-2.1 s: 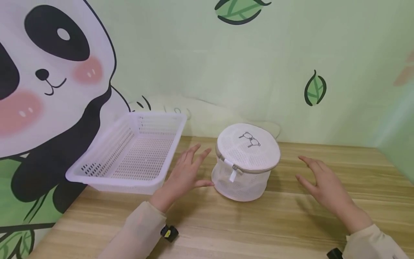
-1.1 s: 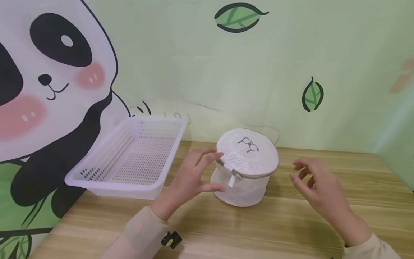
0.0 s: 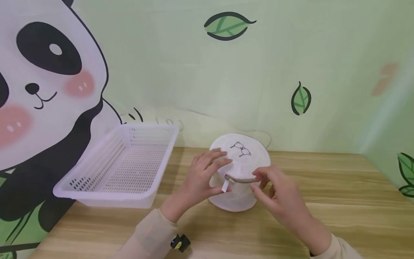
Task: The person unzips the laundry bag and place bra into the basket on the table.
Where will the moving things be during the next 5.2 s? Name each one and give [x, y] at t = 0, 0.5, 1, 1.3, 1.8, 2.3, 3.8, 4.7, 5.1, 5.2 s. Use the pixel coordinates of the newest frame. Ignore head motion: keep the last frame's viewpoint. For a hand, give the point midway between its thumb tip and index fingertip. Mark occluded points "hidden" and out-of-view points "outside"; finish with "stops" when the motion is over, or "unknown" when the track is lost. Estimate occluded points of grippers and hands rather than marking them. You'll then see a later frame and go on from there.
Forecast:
left hand: [226, 171] [223, 170] [225, 172] [226, 173] [227, 176] [228, 179] [234, 182] [233, 181] stops
right hand: [248, 178] [243, 181] [240, 183] [240, 184] [241, 185] [238, 186] [238, 190] [239, 193] stops

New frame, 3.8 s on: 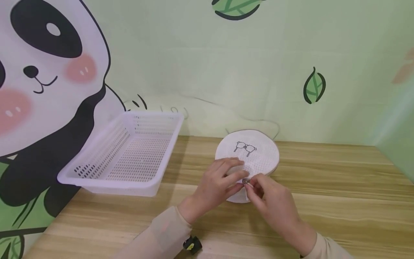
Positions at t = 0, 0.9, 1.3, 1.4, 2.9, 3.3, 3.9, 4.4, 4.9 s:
left hand: [240, 174] [239, 173] [237, 173] [236, 172] [234, 170] [234, 171] [233, 171] [229, 169] [226, 168]
right hand: [244, 182] [245, 185] [247, 184] [248, 184] [250, 182] [253, 183] [255, 183] [257, 181] [259, 181]

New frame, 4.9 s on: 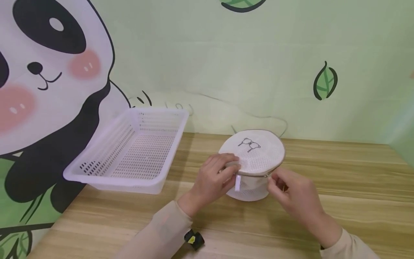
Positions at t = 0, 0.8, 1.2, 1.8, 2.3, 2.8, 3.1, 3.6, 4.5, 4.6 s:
left hand: [232, 166] [230, 165] [230, 164] [230, 162] [228, 158] [226, 158] [223, 156] stops
right hand: [266, 180] [267, 179] [269, 180] [272, 178] [272, 178] [274, 177] [275, 175] [275, 176] stops

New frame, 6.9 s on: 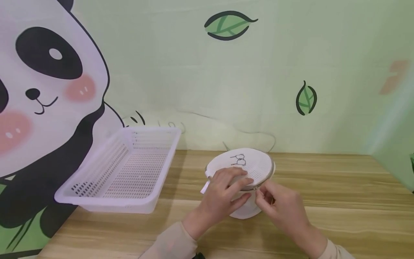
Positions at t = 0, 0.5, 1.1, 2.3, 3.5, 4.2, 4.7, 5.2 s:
left hand: [246, 183] [243, 183] [242, 183] [240, 184] [237, 183] [235, 182] [234, 182] [232, 181]

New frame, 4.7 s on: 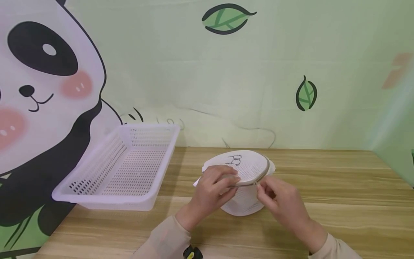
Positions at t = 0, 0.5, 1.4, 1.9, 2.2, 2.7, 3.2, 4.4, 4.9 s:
left hand: [233, 178] [231, 177] [228, 174] [228, 174] [227, 173] [226, 173] [225, 171] [221, 168] [218, 166]
right hand: [255, 186] [256, 186] [257, 184] [257, 184] [258, 184] [259, 184] [259, 184] [262, 182] [264, 180]

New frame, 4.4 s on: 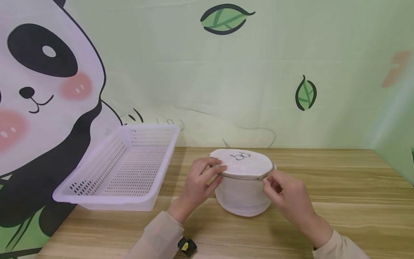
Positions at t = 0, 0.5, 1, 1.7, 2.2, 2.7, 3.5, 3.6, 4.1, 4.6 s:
left hand: [221, 168] [218, 166] [218, 165] [222, 165] [237, 172] [244, 177] [242, 180] [242, 180] [240, 180] [239, 179]
right hand: [262, 181] [264, 180] [262, 180] [260, 180] [259, 180] [255, 184] [249, 188] stops

